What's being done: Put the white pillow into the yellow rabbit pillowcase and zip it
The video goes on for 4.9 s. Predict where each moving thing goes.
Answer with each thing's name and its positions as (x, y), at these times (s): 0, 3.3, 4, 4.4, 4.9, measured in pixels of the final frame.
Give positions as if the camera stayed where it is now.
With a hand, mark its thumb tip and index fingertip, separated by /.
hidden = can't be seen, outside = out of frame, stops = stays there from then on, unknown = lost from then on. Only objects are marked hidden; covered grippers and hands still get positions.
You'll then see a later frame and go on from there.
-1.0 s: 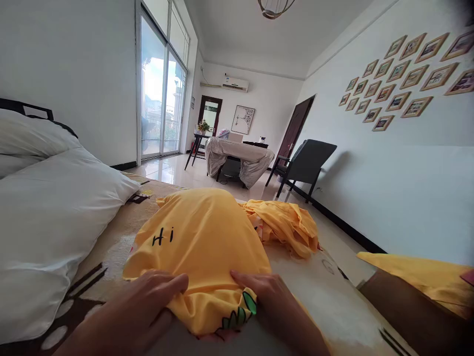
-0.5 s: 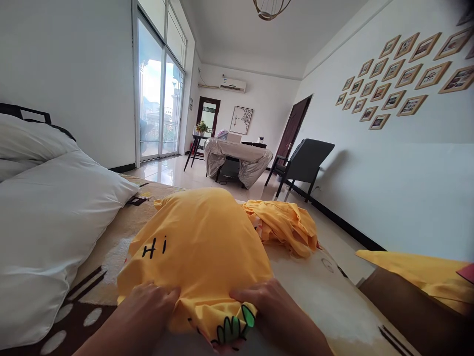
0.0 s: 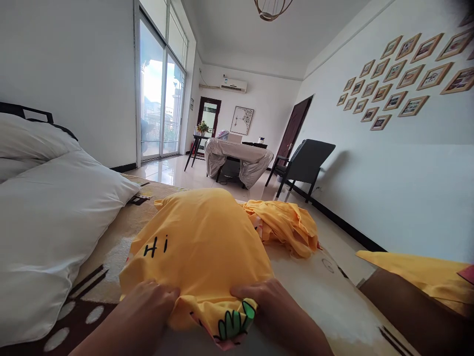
white pillow: hidden (215, 225) (227, 258) (216, 264) (209, 265)
yellow rabbit pillowcase: (200, 255) (210, 199) stops
right hand: (251, 307)/(238, 316) (278, 223)/(275, 225) (306, 233)/(288, 237) (241, 265)/(241, 279) (216, 273)/(220, 291)

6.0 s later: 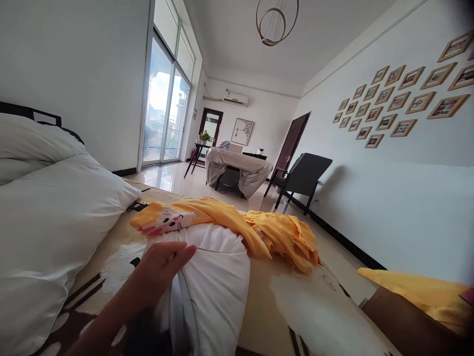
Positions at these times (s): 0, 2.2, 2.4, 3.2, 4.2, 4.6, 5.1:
white pillow: (209, 287) (246, 325) (233, 300) (218, 294) (211, 313) (203, 303) (215, 317)
yellow rabbit pillowcase: (199, 215) (199, 215) (199, 215) (199, 215) (199, 215) (199, 215) (202, 227)
left hand: (193, 245)/(168, 264) (247, 243)/(220, 271) (239, 217)/(231, 229) (228, 211)/(224, 223) (203, 258)/(204, 264) (192, 262)/(211, 260) unknown

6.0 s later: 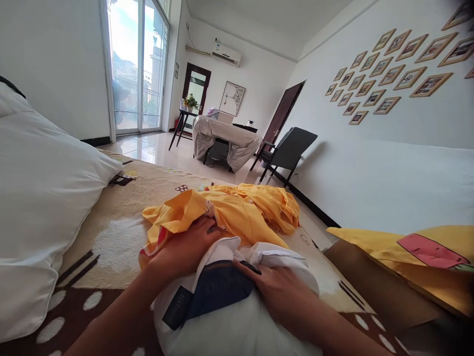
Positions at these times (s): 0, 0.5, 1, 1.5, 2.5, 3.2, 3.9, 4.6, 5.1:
white pillow: (230, 302) (224, 303) (248, 282) (248, 283) (273, 280) (280, 279) (281, 253) (286, 254) (279, 265)
yellow rabbit pillowcase: (211, 218) (211, 211) (220, 206) (220, 206) (226, 202) (223, 206) (217, 206) (221, 202) (202, 208)
left hand: (217, 250)/(232, 236) (210, 228)/(218, 227) (206, 229)/(215, 223) (223, 239)/(232, 236) (225, 246)/(220, 224) (215, 237)/(224, 229) (217, 238)/(222, 242) (211, 234)/(211, 241) (218, 235)/(221, 233)
right hand: (265, 284)/(232, 258) (237, 268)/(217, 253) (270, 239)/(261, 236) (257, 237)/(254, 241) (311, 249)/(305, 230) (216, 296)/(219, 255) (223, 236)/(221, 225) (226, 236)/(225, 232) unknown

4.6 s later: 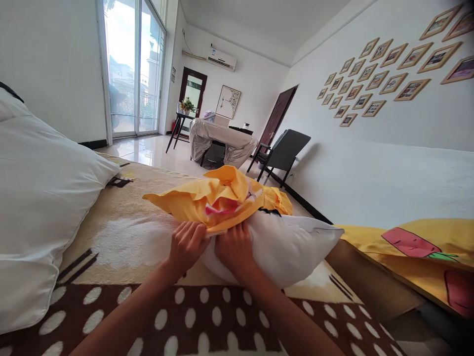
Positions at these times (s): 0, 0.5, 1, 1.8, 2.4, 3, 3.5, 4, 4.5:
white pillow: (276, 247) (268, 256) (260, 268) (246, 257) (218, 255) (197, 282) (166, 285) (183, 249) (204, 260)
yellow rabbit pillowcase: (215, 200) (197, 205) (191, 207) (190, 208) (187, 197) (174, 213) (172, 206) (149, 188) (260, 149)
left hand: (205, 230)/(205, 236) (212, 229)/(215, 227) (196, 237)/(201, 231) (209, 231)/(210, 238) (185, 214)/(182, 221) (172, 237)/(190, 229) (158, 219)/(173, 218) (165, 228)/(193, 215) (154, 225)/(156, 223)

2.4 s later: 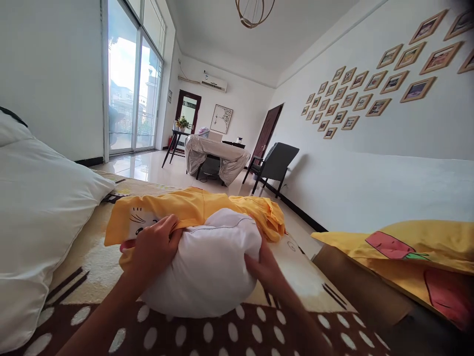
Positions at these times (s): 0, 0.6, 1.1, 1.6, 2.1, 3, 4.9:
white pillow: (207, 265) (182, 284) (156, 294) (174, 260) (192, 268) (239, 290) (230, 260)
yellow rabbit pillowcase: (178, 210) (166, 225) (163, 219) (142, 203) (240, 165) (248, 229) (220, 212)
left hand: (176, 226)/(173, 232) (164, 248)/(180, 241) (149, 231)/(164, 229) (155, 238)/(180, 225) (146, 236)/(148, 234) (179, 244)/(190, 235) (195, 236)/(196, 243)
right hand: (242, 248)/(247, 218) (158, 337)/(140, 317) (174, 271)/(162, 253) (173, 216)/(176, 204) unknown

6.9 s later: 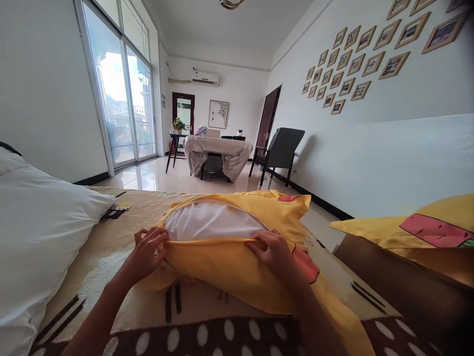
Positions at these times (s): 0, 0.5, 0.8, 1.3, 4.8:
white pillow: (213, 223) (212, 253) (207, 226) hidden hidden
yellow rabbit pillowcase: (222, 257) (225, 308) (210, 289) (211, 234) (215, 286)
left hand: (166, 245)/(169, 247) (145, 239)/(150, 236) (165, 241)/(158, 252) (143, 164)/(130, 178) (133, 217)/(129, 215)
right hand: (246, 242)/(253, 248) (289, 255)/(298, 275) (251, 233)/(257, 248) (288, 164)/(288, 178) (318, 214)/(313, 218)

